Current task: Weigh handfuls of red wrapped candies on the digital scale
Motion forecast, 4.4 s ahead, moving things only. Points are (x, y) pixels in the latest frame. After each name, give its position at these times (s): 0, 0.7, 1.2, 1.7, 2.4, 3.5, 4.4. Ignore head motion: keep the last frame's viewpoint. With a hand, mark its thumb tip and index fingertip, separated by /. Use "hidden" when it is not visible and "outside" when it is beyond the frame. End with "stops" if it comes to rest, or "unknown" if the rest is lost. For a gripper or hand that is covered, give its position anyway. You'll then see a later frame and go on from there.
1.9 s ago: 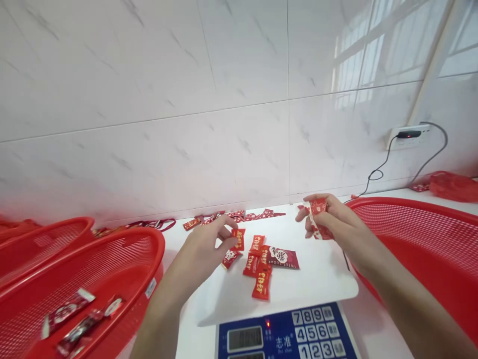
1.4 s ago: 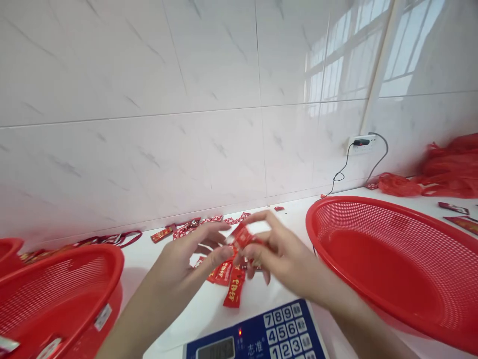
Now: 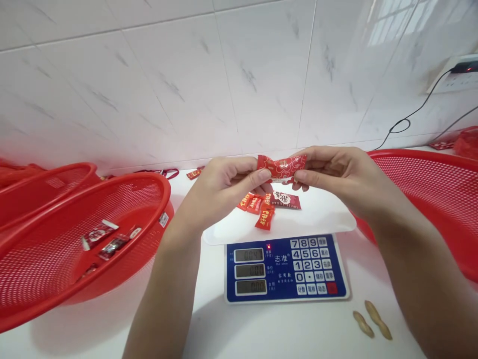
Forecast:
left hand: (273, 171)/(273, 192) (253, 147)/(260, 153) (266, 170)/(272, 173) (259, 158)/(268, 157) (279, 171)/(282, 173) (271, 174)/(272, 177) (275, 175)/(276, 178)
right hand: (290, 171)/(280, 169) (285, 170)/(277, 155) (289, 175)/(271, 158) (293, 161)/(279, 151) (294, 178)/(288, 168) (289, 168)/(287, 167) (284, 176)/(289, 177)

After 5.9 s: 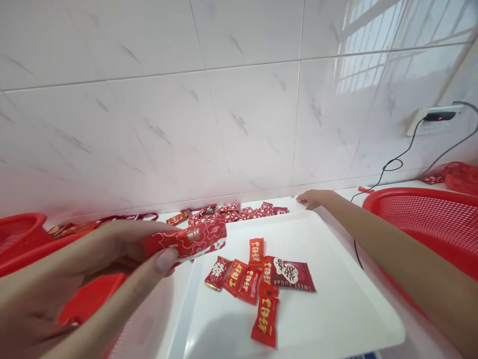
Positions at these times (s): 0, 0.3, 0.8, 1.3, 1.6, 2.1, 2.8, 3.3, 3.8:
red candy with floral patterned wrapper: hidden hidden hidden (169, 238) (235, 253) (215, 230) (266, 255) (276, 254) (278, 250)
red and white candy with cartoon faces: hidden hidden hidden (314, 189) (320, 235) (330, 267) (341, 294) (336, 280) (340, 279)
small pinkish-red candy: hidden hidden hidden (303, 185) (290, 215) (282, 246) (295, 250) stops
right hand: (294, 201)/(295, 196) (291, 213)/(294, 209) (296, 217)/(289, 219) (298, 188)/(301, 181) (285, 206)/(303, 211) (289, 255)/(285, 243) (282, 262)/(281, 250) (282, 254)/(286, 250) (283, 253)/(287, 248)

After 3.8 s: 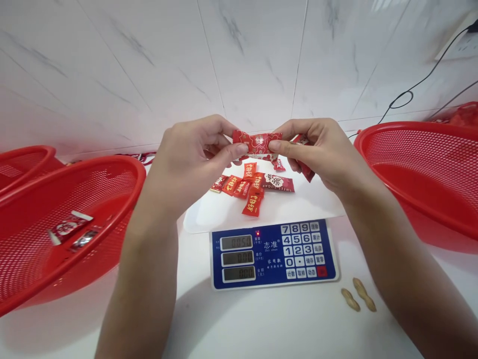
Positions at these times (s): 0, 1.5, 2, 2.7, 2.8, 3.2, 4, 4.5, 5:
red candy with floral patterned wrapper: (257, 143) (249, 155) (249, 177) stops
red and white candy with cartoon faces: (303, 164) (312, 158) (313, 146) (263, 158) (258, 155) (262, 153) (259, 159) (257, 153) (262, 145)
left hand: (245, 149)/(243, 147) (229, 149)/(237, 155) (232, 154)/(240, 157) (271, 177)/(264, 166) (259, 167)/(255, 174) (253, 153)/(244, 180) (249, 158)/(245, 174) (246, 153)/(249, 164) (242, 145)/(249, 152)
right hand: (261, 144)/(267, 148) (273, 148)/(273, 151) (299, 104)/(286, 126) (259, 126)/(246, 135) (261, 133)/(248, 142) (262, 159)/(269, 163) (261, 158)/(271, 170) (267, 152)/(267, 165) (273, 149)/(269, 155)

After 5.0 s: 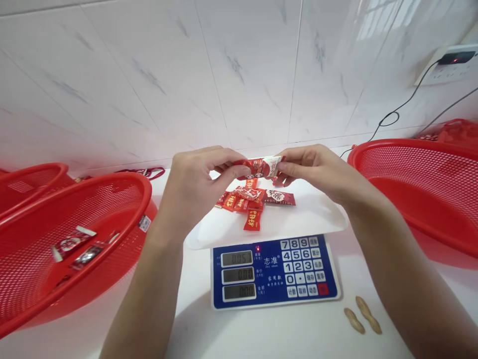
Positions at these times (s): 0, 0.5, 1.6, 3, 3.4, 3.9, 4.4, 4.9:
red and white candy with cartoon faces: (261, 168) (260, 160) (259, 174) (255, 184) stops
left hand: (243, 166)/(250, 172) (239, 164)/(253, 163) (247, 179)/(248, 179) (232, 160)/(233, 166) (232, 161)/(235, 167) (219, 159)/(224, 162) (209, 153)/(213, 156) (217, 157)/(220, 161)
right hand: (271, 170)/(268, 175) (273, 158)/(260, 161) (277, 181)/(268, 169) (282, 160)/(277, 156) (283, 159)/(276, 154) (284, 157)/(278, 154) (276, 167)/(275, 166) (276, 167)/(275, 167)

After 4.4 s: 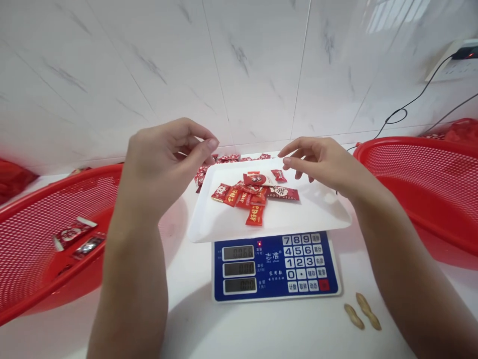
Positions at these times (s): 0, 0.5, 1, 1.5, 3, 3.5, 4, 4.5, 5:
left hand: (212, 145)/(215, 148) (219, 148)/(223, 153) (221, 149)/(223, 152) (221, 150)/(224, 154) (224, 153)/(224, 158) (223, 153)/(224, 158) unknown
right hand: (280, 161)/(278, 161) (280, 161)/(278, 162) (279, 163)/(279, 163) (278, 163)/(277, 163) (277, 165)/(277, 163) (277, 166)/(277, 164) (278, 172)/(277, 167) (275, 175)/(274, 170) (274, 181)/(273, 174)

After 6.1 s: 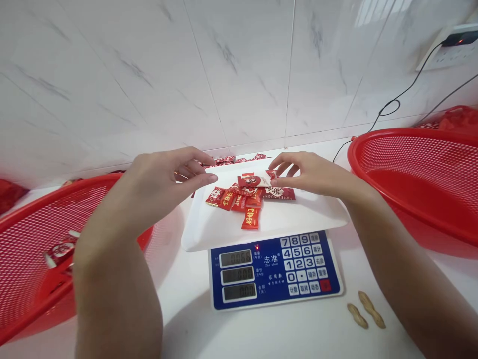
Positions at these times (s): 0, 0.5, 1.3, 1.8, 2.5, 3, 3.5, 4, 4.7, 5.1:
large dark maroon candy packet: (280, 193) (280, 193) (280, 193) (278, 191) (423, 74) (352, 119) (274, 192) (252, 176) (256, 176) (212, 139)
shiny pink-red candy: hidden hidden hidden (193, 186) (175, 155) hidden hidden hidden hidden hidden
left hand: (213, 174)/(212, 170) (219, 185)/(219, 176) (195, 171)/(194, 163) (204, 191)/(201, 186) (182, 162)/(173, 159) (196, 149)/(186, 132) (266, 197)/(265, 184) (255, 180)/(248, 174) (246, 178)/(251, 172) (206, 154)/(203, 148)
right hand: (269, 183)/(270, 174) (270, 187)/(269, 178) (286, 156)/(284, 152) (272, 199)/(263, 188) (437, 55)/(453, 53) (327, 109)/(311, 98) (255, 211)/(242, 151) (249, 188)/(236, 169) (260, 174)/(248, 170) (286, 146)/(276, 141)

